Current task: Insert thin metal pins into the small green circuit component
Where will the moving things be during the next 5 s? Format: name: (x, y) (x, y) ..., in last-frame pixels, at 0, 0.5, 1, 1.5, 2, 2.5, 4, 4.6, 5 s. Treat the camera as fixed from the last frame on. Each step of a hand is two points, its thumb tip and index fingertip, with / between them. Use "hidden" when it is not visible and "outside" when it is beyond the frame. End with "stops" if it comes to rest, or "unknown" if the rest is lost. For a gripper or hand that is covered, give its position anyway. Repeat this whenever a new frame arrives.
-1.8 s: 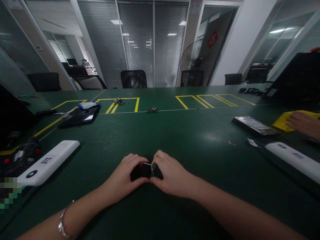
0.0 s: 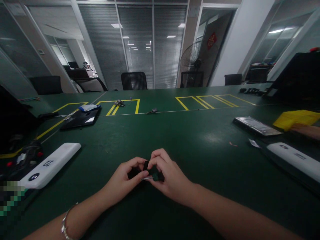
small green-handled screwdriver with thin metal tip: (154, 177) (154, 176) (153, 177) (155, 173) (156, 172) (155, 171) (151, 162) (149, 165) (149, 165)
left hand: (148, 172)/(150, 167) (147, 173)/(147, 172) (147, 175)/(145, 176) (144, 175)/(146, 175) (146, 172)/(146, 174) (145, 176)/(148, 176) (143, 164)/(148, 156) (143, 165)/(148, 161) (144, 168)/(149, 161)
right hand: (149, 179)/(149, 169) (148, 178)/(149, 169) (148, 181)/(148, 171) (148, 177)/(148, 167) (149, 176)/(147, 165) (150, 176)/(147, 165) (152, 162)/(156, 173) (150, 165)/(155, 175) (150, 165)/(155, 174)

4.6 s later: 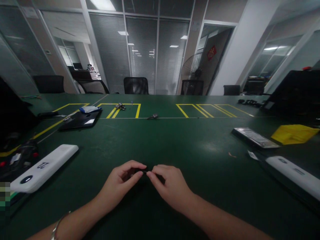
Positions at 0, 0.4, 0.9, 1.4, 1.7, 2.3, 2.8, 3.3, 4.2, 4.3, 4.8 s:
left hand: (141, 173)/(146, 168) (142, 176)/(148, 169) (143, 176)/(148, 170) (143, 178)/(147, 171) (143, 176)/(147, 169) (145, 180)/(143, 168) (143, 179)/(148, 164) (141, 173)/(149, 166) stops

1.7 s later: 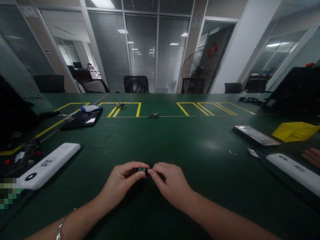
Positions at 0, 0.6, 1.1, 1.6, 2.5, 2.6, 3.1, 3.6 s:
small black component with green circuit board: (142, 170) (141, 170) (145, 170) (142, 167) (141, 169) (141, 169) (142, 169) (146, 178)
small green-handled screwdriver with thin metal tip: hidden (150, 171) (151, 168) (150, 169) (150, 170) (150, 169) (149, 170) (152, 164)
left hand: (144, 173)/(148, 166) (146, 176)/(144, 165) (144, 176)/(149, 162) (142, 170)/(150, 163) (143, 172)/(148, 166) (144, 173)/(149, 167) (143, 172)/(147, 167) (147, 183)/(149, 179)
right hand: (150, 171)/(154, 180) (150, 172)/(150, 178) (151, 170)/(151, 177) (152, 170)/(152, 177) (152, 171)/(152, 177) (152, 172)/(151, 178) (151, 170)/(151, 178) (154, 166)/(153, 173)

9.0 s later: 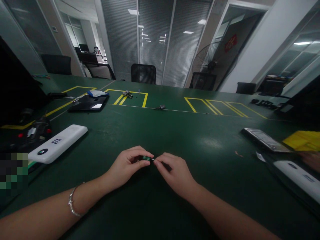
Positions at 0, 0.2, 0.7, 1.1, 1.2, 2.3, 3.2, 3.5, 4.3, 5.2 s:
small black component with green circuit board: (147, 159) (147, 158) (148, 159) (149, 156) (149, 156) (147, 157) (148, 159) (148, 160) hidden (153, 166)
small green-handled screwdriver with thin metal tip: (154, 160) (155, 160) (154, 160) (155, 159) (157, 156) (155, 159) (155, 161) (155, 161) (158, 154) (160, 163)
left hand: (149, 162)/(155, 157) (150, 162)/(155, 157) (150, 163)/(155, 157) (148, 154)/(155, 149) (147, 153)/(156, 149) (150, 163)/(153, 155) (151, 161)/(153, 158) (152, 162)/(154, 158) (153, 171)/(157, 173) (155, 176)/(150, 164)
right hand: (157, 162)/(154, 167) (156, 162)/(154, 167) (156, 162)/(153, 166) (158, 160)/(154, 165) (159, 158)/(156, 163) (157, 162)/(154, 167) (156, 162)/(155, 168) (156, 162)/(154, 168) (160, 157)/(157, 163) (160, 169)/(153, 161)

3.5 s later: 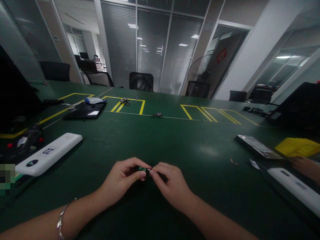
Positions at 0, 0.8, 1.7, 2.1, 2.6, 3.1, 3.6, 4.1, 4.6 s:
small black component with green circuit board: (143, 170) hidden (148, 176) (145, 175) (149, 172) (149, 173) (148, 173) (148, 176) (147, 171)
small green-handled screwdriver with thin metal tip: (150, 171) (153, 164) (156, 173) (155, 174) (160, 179) (159, 179) (159, 178) (158, 180) (161, 174)
left hand: (147, 172)/(150, 168) (148, 182)/(152, 183) (150, 187)/(146, 174) (147, 184)/(149, 174) (149, 184)/(153, 166) (148, 184)/(152, 167) (148, 184)/(151, 168) (149, 180)/(153, 172) (147, 176)/(151, 168)
right hand: (152, 172)/(150, 178) (156, 166)/(152, 173) (156, 179)/(148, 171) (153, 182)/(147, 170) (153, 179)/(151, 164) (152, 180)/(150, 168) (151, 181)/(150, 167) (148, 185)/(146, 172) (153, 175)/(151, 166)

